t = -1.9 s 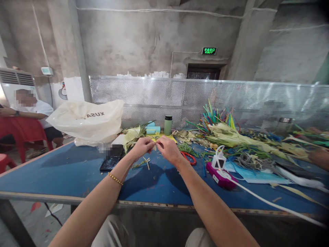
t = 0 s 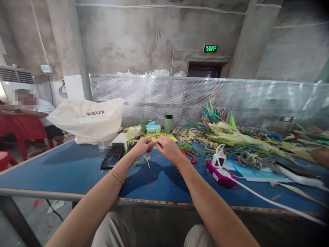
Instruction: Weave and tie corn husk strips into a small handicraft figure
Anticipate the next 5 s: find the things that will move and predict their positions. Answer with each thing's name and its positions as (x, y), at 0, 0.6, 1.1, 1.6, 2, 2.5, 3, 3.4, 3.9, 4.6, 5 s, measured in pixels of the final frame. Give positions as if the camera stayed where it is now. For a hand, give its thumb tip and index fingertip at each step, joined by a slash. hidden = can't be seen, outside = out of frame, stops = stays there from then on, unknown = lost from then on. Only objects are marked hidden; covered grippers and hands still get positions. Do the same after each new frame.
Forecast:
left hand: (158, 142)/(152, 148) (157, 141)/(153, 147) (157, 144)/(153, 147) (157, 143)/(152, 147) (158, 146)/(150, 150) (156, 145)/(152, 148) (155, 139)/(152, 147) (157, 144)/(151, 148) (157, 145)/(153, 150) (157, 143)/(154, 149) (155, 152)/(155, 154)

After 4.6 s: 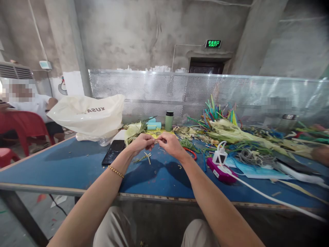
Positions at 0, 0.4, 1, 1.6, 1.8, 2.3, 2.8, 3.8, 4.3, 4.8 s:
scissors with yellow and red handles: (189, 153) (189, 153) (189, 153) (179, 149) (173, 138) (158, 143) (157, 144) (156, 147) (171, 154) (173, 157)
thin corn husk strip: (156, 140) (157, 144) (156, 143) (150, 136) (147, 132) (141, 129) (140, 128) (141, 128) (145, 129) (156, 135)
left hand: (158, 140)/(155, 146) (156, 149)/(156, 151) (155, 147)/(154, 148) (153, 136)/(150, 138) (150, 133)/(147, 134) (142, 129)/(139, 129) (141, 130)/(139, 129) (142, 129)/(140, 130) (148, 131)/(146, 131) (158, 135)/(157, 135)
right hand: (158, 141)/(157, 142) (159, 147)/(158, 149) (161, 141)/(162, 145) (179, 149)/(180, 149) (169, 138)/(171, 139) (150, 144)/(153, 141) unknown

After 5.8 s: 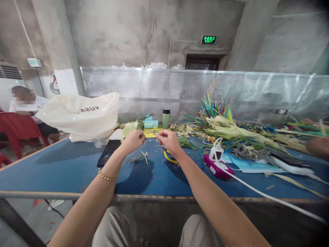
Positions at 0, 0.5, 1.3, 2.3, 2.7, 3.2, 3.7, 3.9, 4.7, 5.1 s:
thin corn husk strip: (155, 134) (156, 135) (166, 120) (160, 125) (159, 123) (164, 122) (160, 126) (161, 126) (161, 127) (161, 123)
small woven corn husk figure: (143, 156) (146, 153) (159, 127) (157, 127) (156, 124) (155, 122) (157, 123) (158, 124) stops
left hand: (148, 139)/(146, 141) (145, 155)/(147, 153) (162, 129)/(161, 129) (159, 129)/(157, 133) (158, 125)/(157, 129) (157, 125)/(157, 123) (158, 127)/(155, 126) (160, 128)/(157, 127) (162, 129)/(162, 130) (158, 128)/(159, 130)
right hand: (156, 135)/(157, 137) (157, 137)/(157, 139) (167, 120)/(167, 124) (160, 125)/(161, 128) (160, 124)/(161, 127) (166, 122)/(167, 125) (161, 126)/(162, 128) (161, 126)/(162, 128) (163, 127)/(164, 130) (165, 124)/(164, 126)

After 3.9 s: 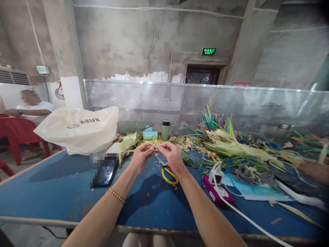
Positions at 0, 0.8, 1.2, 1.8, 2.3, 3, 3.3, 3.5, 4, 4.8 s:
thin corn husk strip: (157, 146) (158, 147) (157, 145) (156, 145) (164, 151) (161, 146) stops
small woven corn husk figure: (154, 145) (155, 148) (154, 149) (153, 149) (157, 152) (159, 150) (156, 149) stops
left hand: (156, 149)/(154, 146) (158, 150)/(158, 150) (154, 150)/(155, 151) (155, 153)/(154, 158) (158, 152)/(161, 157) (161, 152)/(162, 157) (161, 152)/(159, 157) (160, 152)/(157, 156) (161, 152)/(162, 149) (159, 151)/(159, 156)

